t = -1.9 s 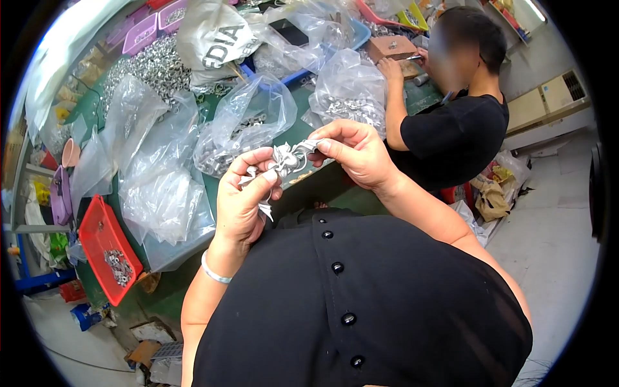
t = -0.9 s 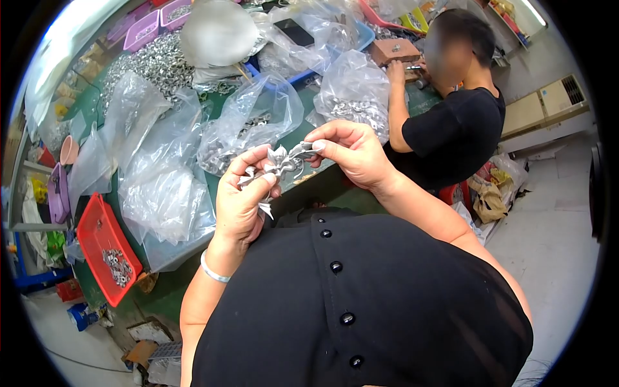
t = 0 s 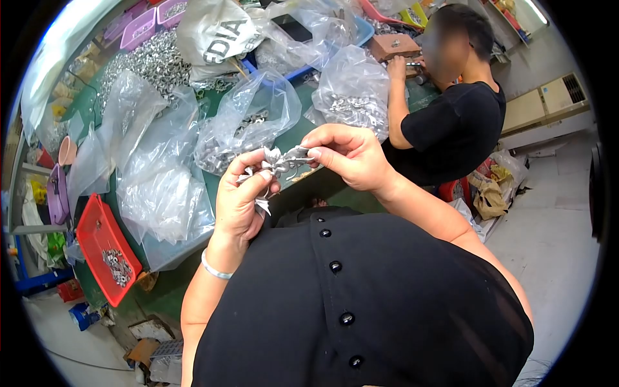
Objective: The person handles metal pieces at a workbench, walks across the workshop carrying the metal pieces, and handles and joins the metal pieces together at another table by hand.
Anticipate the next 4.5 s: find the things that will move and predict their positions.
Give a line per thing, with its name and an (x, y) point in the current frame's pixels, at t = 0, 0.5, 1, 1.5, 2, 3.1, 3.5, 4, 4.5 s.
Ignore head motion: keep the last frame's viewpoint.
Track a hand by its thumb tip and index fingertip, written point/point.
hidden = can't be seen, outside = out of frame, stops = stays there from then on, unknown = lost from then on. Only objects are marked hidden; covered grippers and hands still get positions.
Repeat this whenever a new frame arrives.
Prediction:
bunch of silver metal ornaments: (279, 166) (270, 172) (277, 181) (283, 167) (298, 156) (317, 138) hidden hidden hidden
left hand: (267, 173)/(264, 153) (257, 162)/(270, 142) (269, 164)/(273, 162) (294, 169)/(291, 157) (298, 162)/(298, 149) (324, 141)/(320, 126) (355, 95)/(356, 92) (355, 102)/(353, 100) (347, 98)/(353, 99)
right hand: (315, 153)/(306, 146) (306, 165)/(300, 157) (580, 247)/(562, 243) (576, 214)/(563, 211) (517, 114)/(505, 115) (380, 86)/(378, 86) (382, 88)/(374, 90) (390, 92)/(382, 92) (382, 100)/(375, 99)

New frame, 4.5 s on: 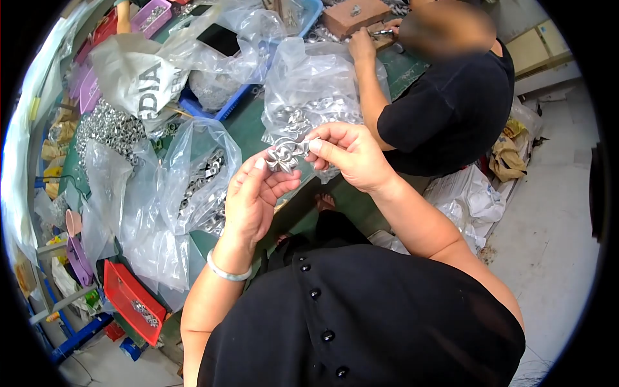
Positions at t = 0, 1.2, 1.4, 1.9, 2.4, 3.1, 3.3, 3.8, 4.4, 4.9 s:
silver metal flower ornament: (286, 154) (273, 165) (272, 167) (276, 171) (274, 177) (276, 200) (275, 201) (262, 198) (248, 199) (257, 188)
left hand: (263, 160)/(277, 150) (253, 166)/(266, 170) (252, 166)/(267, 172) (255, 172)/(265, 185) (260, 182)/(265, 170) (249, 189)/(268, 187) (245, 193)/(266, 189) (239, 195)/(253, 190) (236, 195)/(245, 190) (251, 183)/(251, 180)
right hand: (314, 144)/(305, 144) (294, 179)/(290, 162) (295, 174)/(290, 164) (292, 159)/(287, 161) (291, 157)/(285, 160) (290, 189)/(281, 183) (290, 188)/(282, 183) (280, 185)/(275, 175) (318, 151)/(318, 145) (307, 130)/(306, 123)

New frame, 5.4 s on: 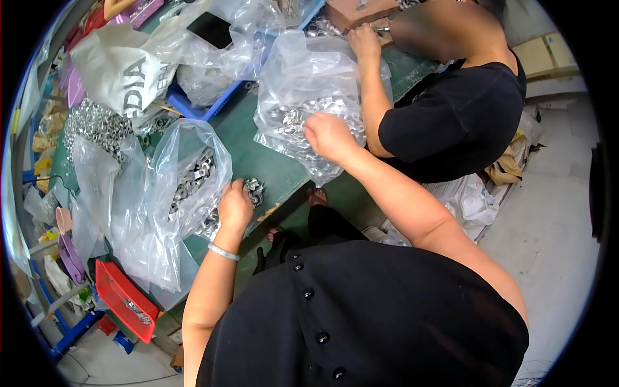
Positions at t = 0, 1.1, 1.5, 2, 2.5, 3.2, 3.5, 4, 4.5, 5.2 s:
silver metal flower ornament: hidden (305, 149) (302, 157) (294, 165) (274, 181) (262, 194) (266, 187) (287, 142) (303, 145) hidden
left hand: (244, 188)/(241, 180) (283, 158)/(292, 151) (277, 165)/(289, 158) (275, 175)/(283, 162) (262, 186)/(269, 170) (250, 172)/(262, 170) (267, 158)/(270, 152) (302, 131)/(300, 125) (307, 125)/(305, 124) (319, 118)/(315, 119)
right hand: (306, 130)/(310, 128) (339, 154)/(337, 151) (336, 162)/(330, 155) (327, 184)/(324, 171) (313, 119)/(311, 115) (305, 122)/(307, 119) (309, 120)/(309, 119) (331, 113)/(326, 113) (352, 137)/(342, 113) (345, 146)/(343, 124)

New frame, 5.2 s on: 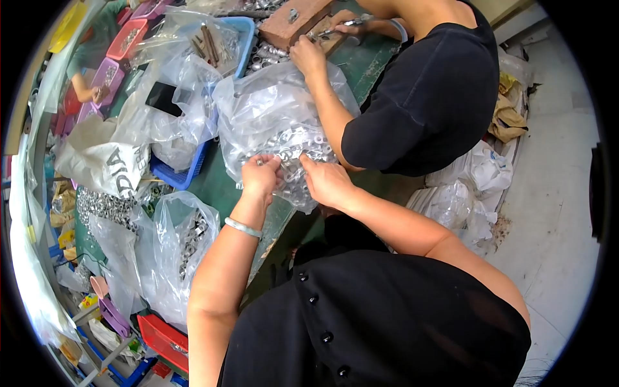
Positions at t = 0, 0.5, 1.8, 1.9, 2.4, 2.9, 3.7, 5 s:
bunch of silver metal ornaments: (252, 240) (252, 240) (252, 240) (252, 240) (250, 247) (253, 240) (248, 249) (236, 256)
silver metal flower ornament: hidden hidden (255, 289) (252, 289) (257, 276) hidden hidden hidden
left hand: (279, 157)/(276, 158) (279, 147)/(276, 144) (245, 272)/(247, 270) (240, 274)/(242, 273) (237, 263)/(245, 260) (231, 250)/(245, 247) (216, 252)/(227, 233) (196, 276)/(220, 244)
right hand: (311, 176)/(303, 155) (317, 175)/(308, 149) (269, 241)/(253, 226) (262, 248)/(239, 232) (253, 248)/(232, 247) (249, 250)/(234, 239) (247, 270)/(224, 256) (233, 283)/(205, 255)

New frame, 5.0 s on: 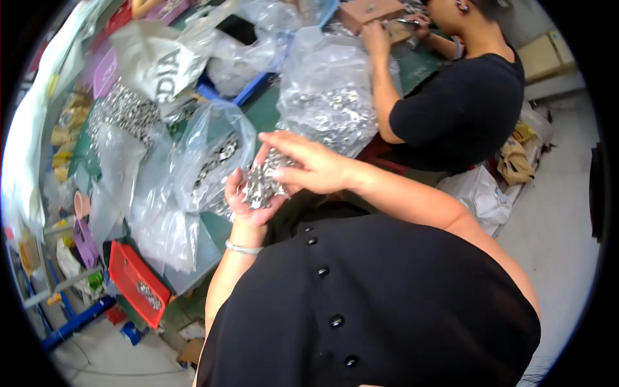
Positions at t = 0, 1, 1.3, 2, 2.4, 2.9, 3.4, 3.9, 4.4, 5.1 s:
bunch of silver metal ornaments: (264, 180) (212, 226) (219, 222) (223, 223) (238, 215) (240, 210) (244, 205) (247, 204) (250, 215) (217, 273)
left hand: (232, 169)/(269, 146) (173, 222)/(212, 177) (177, 219)/(218, 172) (188, 222)/(212, 179) (207, 211)/(229, 176) (211, 205)/(231, 175) (219, 197)/(237, 174) (219, 198)/(239, 171) (222, 211)/(238, 184) (191, 278)/(202, 241)
right hand: (279, 178)/(262, 140) (245, 198)/(222, 174) (267, 202)/(250, 190) (316, 161)/(312, 155) (346, 126)/(347, 119) (334, 128)/(334, 115) (360, 130)/(360, 105) (349, 122)/(356, 104) (350, 122)/(358, 103) (336, 147)/(338, 141)

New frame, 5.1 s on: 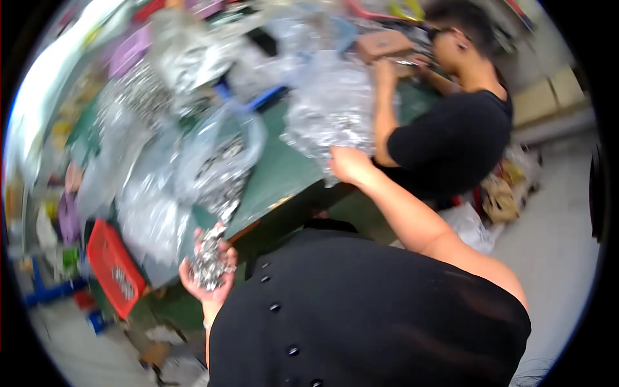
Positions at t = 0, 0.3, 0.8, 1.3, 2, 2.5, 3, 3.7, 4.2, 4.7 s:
bunch of silver metal ornaments: (209, 261) (163, 298) (163, 366) (137, 362) (96, 338) (61, 307) (40, 264) (29, 155) (36, 120) (49, 77)
left hand: (182, 261)/(199, 228) (149, 300)/(150, 277) (160, 375)/(148, 360) (137, 370)/(129, 359) (94, 341)/(94, 333) (59, 310)/(57, 302) (38, 267)/(38, 261) (27, 156)/(28, 151) (34, 121)/(36, 117) (48, 77)/(50, 74)
right hand: (335, 162)/(337, 158) (250, 214)/(244, 201) (160, 312)/(152, 308) (99, 321)/(102, 315) (69, 328)/(66, 327) (56, 269)/(54, 264) (49, 236)/(49, 230) (72, 176)/(75, 175) (64, 85)/(66, 83) (76, 67)/(79, 67)

